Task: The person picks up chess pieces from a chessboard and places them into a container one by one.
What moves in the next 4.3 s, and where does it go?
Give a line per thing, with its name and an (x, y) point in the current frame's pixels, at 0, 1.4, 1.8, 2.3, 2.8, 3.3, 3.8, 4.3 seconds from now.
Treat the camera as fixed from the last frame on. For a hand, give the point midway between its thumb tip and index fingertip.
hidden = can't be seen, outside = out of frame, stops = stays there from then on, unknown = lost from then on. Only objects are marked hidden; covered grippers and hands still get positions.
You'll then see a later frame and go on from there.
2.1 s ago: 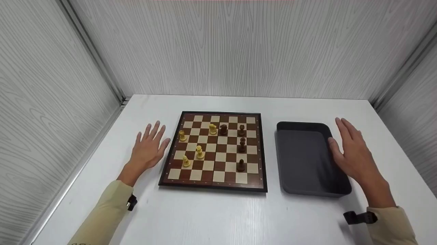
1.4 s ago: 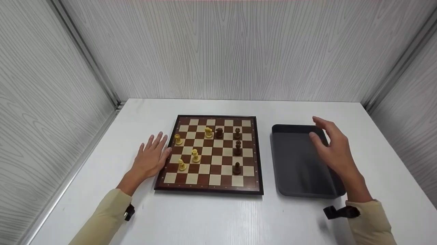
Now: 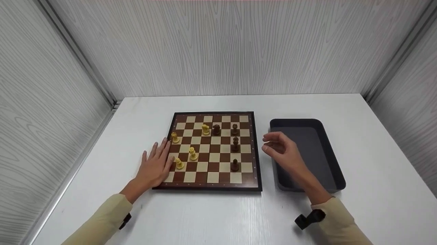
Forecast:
dark brown chess pawn: (235, 165) (235, 165) (235, 165) (234, 166) (234, 165) (234, 164) (241, 157) (261, 144)
right hand: (260, 139) (238, 153) (233, 156) (231, 159) (230, 159) (232, 155) (238, 150) (259, 137)

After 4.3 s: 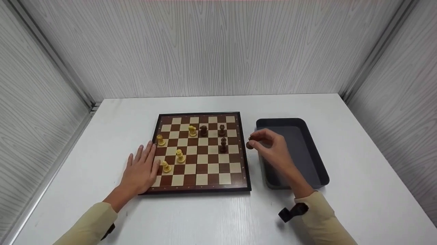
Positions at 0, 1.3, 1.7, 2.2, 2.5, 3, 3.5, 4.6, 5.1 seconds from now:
dark brown chess pawn: (250, 144) (280, 133) (281, 133) (289, 149) stops
right hand: (247, 137) (280, 124) (281, 124) (281, 125) (279, 125) (266, 129) (250, 129) (225, 136) (219, 137)

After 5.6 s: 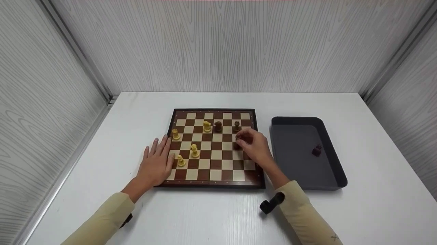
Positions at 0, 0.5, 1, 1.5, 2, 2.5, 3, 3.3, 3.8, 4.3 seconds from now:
tall dark brown chess piece: (238, 142) (239, 141) (242, 139) (256, 137) (270, 136) (279, 133) (289, 131) (292, 131) (287, 132) (287, 132)
right hand: (234, 135) (235, 131) (238, 129) (251, 127) (265, 127) (274, 125) (284, 124) (287, 123) stops

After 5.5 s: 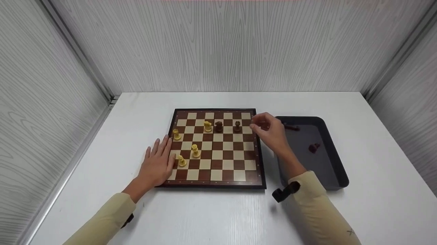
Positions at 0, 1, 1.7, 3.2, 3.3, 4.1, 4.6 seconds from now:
medium dark brown chess piece: (238, 127) (238, 127) (237, 127) (241, 128) (242, 128) (249, 131) (260, 131)
right hand: (249, 119) (236, 120) (234, 120) (239, 118) (241, 119) (250, 121) (262, 121)

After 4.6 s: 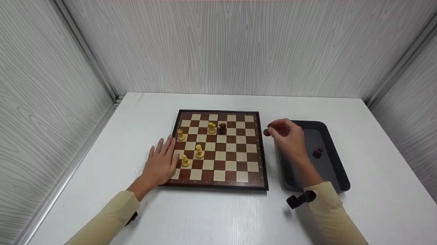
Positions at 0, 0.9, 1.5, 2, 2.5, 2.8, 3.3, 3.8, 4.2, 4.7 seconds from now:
medium dark brown chess piece: (268, 131) (294, 135) (297, 137) (290, 129) stops
right hand: (266, 124) (290, 127) (294, 129) (294, 129) (288, 131) (281, 128) (258, 123) (242, 122) (233, 121) (225, 122)

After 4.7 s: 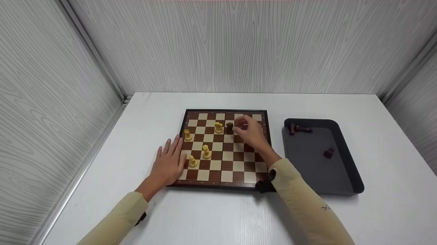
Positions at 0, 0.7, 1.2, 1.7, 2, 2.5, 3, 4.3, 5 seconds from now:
dark brown chess knight: (229, 128) (229, 128) (230, 127) (230, 126) (233, 127) (242, 129) (255, 131) (293, 130) (308, 131)
right hand: (232, 122) (228, 122) (228, 118) (229, 118) (231, 119) (242, 121) (254, 123) (295, 123) (308, 124)

